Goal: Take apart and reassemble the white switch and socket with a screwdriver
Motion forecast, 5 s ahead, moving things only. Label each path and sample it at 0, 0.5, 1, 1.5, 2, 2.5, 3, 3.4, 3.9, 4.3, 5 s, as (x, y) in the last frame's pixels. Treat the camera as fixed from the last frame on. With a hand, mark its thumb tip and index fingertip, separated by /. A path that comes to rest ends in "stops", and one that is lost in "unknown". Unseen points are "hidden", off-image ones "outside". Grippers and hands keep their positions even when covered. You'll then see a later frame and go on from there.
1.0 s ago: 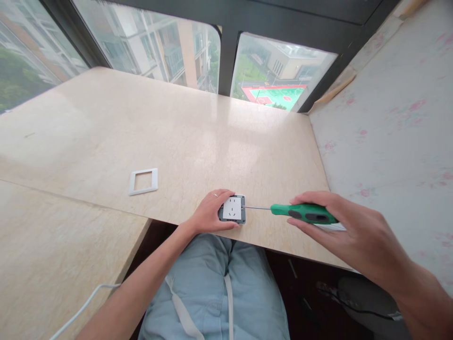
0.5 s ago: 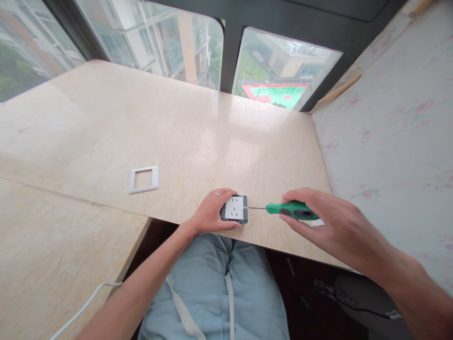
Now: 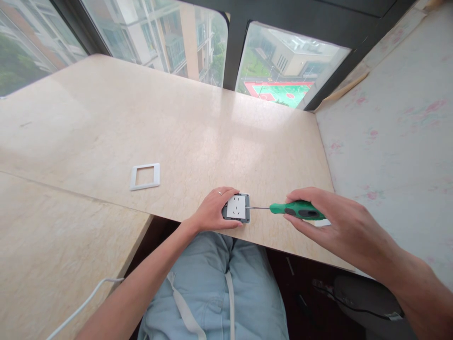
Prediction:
green-handled screwdriver: (287, 210) (285, 205) (269, 195) (265, 194) (268, 194) (271, 195) (271, 195) (272, 199) (269, 193) (270, 191) (275, 198)
white and grey socket box: (236, 208) (236, 208) (237, 207) (236, 207) (236, 208) (237, 208) (237, 208) (239, 207) (244, 214) stops
left hand: (241, 226)/(241, 193) (241, 226)/(242, 193) (241, 225)/(242, 193) (241, 225)/(242, 193) (241, 225)/(242, 193) (241, 225)/(242, 193) (242, 225)/(243, 195) (248, 216)/(250, 189) (275, 209)/(271, 193) (274, 202)/(270, 196) (279, 212)/(274, 200)
right hand: (290, 213)/(289, 204) (288, 207)/(283, 201) (276, 197)/(266, 193) (274, 194)/(269, 196) (275, 193)/(271, 193) (261, 196)/(278, 196) (252, 192)/(283, 195) (279, 203)/(269, 190) (260, 189)/(275, 194) (272, 200)/(264, 189) (264, 205)/(287, 198)

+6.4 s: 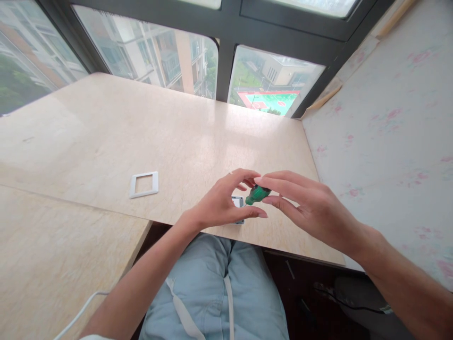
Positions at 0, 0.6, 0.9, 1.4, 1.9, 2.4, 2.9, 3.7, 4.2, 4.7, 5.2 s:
green-handled screwdriver: (255, 195) (255, 195) (259, 190) (257, 199) (261, 201) (260, 199) (261, 188) (262, 198) (258, 187) (258, 195) (262, 184)
left hand: (265, 211)/(264, 181) (258, 201)/(274, 199) (283, 196)/(268, 189) (273, 180)/(272, 185) (280, 182)/(280, 188) (285, 190)/(274, 184) (290, 192)/(270, 181) (287, 190)/(282, 189) (284, 191)/(266, 179) (271, 178)/(274, 181) (292, 191)/(268, 178)
right hand: (271, 196)/(251, 187) (242, 228)/(252, 192) (231, 226)/(240, 192) (232, 226)/(239, 198) stops

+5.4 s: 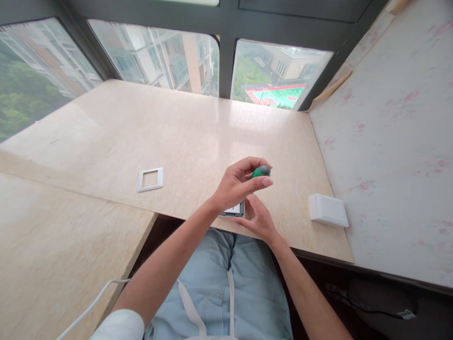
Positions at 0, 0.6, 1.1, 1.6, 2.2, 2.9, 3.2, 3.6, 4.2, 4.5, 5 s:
green-handled screwdriver: (257, 176) (252, 182) (210, 170) (200, 190) (206, 178) (202, 172) (198, 174) stops
white and grey socket box: (233, 208) (232, 207) (231, 204) (232, 200) (232, 197) (232, 198) (232, 199) (218, 199) stops
white socket cover frame: (150, 179) (150, 179) (150, 179) (150, 179) (150, 179) (150, 179) (150, 179) (150, 179) (153, 183) (153, 178) (228, 182)
left hand: (276, 181)/(268, 171) (267, 180)/(266, 170) (195, 132)/(202, 138) (202, 166)/(198, 167) (214, 172)/(212, 160) (211, 171)/(209, 159) (197, 181)/(195, 170) (192, 193)/(196, 186) (190, 194)/(195, 192) stops
right hand: (232, 219)/(239, 192) (232, 218)/(239, 192) (233, 219)/(242, 190) (235, 213)/(244, 189) (236, 211)/(237, 193) (237, 211)/(238, 194) (238, 211)/(240, 193) (179, 183)/(177, 162) (158, 192)/(146, 166) (160, 189)/(145, 160) (233, 195)/(226, 157)

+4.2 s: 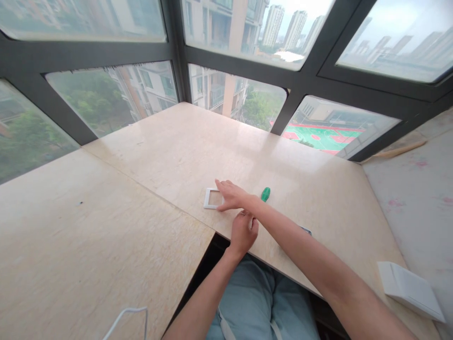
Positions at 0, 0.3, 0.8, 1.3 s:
white and grey socket box: (302, 233) (302, 233) (302, 233) (313, 238)
white socket cover frame: (215, 198) (220, 195) (303, 222) (303, 237)
left hand: (252, 220)/(258, 220) (252, 219)/(258, 220) (256, 218)/(262, 218) (299, 247)/(302, 221)
right hand: (218, 209)/(213, 181) (223, 207)/(218, 177) (306, 236)/(309, 198) (304, 252)/(310, 216)

